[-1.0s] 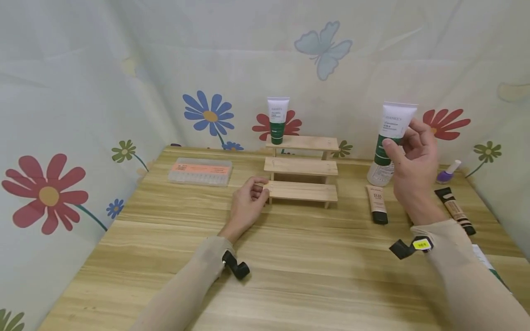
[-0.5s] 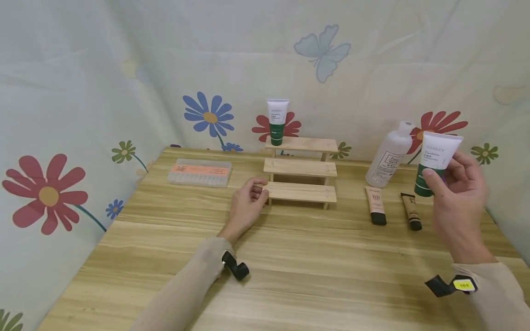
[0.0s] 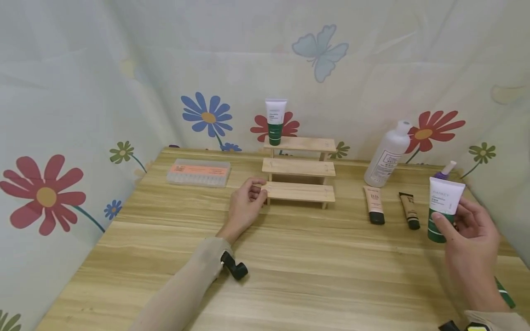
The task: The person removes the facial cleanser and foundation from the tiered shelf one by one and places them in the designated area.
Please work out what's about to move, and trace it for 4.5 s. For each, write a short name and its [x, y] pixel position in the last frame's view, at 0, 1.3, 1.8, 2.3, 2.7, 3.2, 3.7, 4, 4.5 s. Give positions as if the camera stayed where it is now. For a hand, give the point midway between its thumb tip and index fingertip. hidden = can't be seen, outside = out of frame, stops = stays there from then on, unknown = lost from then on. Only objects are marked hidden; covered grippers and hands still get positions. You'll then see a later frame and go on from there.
white and green facial cleanser tube: [443, 210] [434, 260] stops
right hand: [433, 204] [419, 248] [422, 248] [429, 247] [429, 247] [429, 242] [420, 211] [395, 184] [348, 144]

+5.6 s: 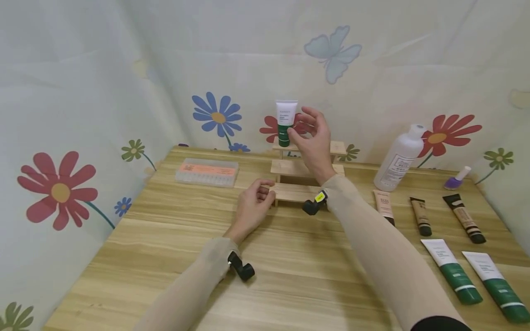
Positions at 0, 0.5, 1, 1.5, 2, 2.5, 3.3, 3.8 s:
small white and green facial cleanser tube: [286, 123] [285, 123] [286, 123] [300, 118] [329, 120] [370, 136] [411, 198] [407, 237]
right hand: [289, 120] [282, 121] [283, 122] [297, 117] [326, 120] [365, 134] [406, 195] [400, 227]

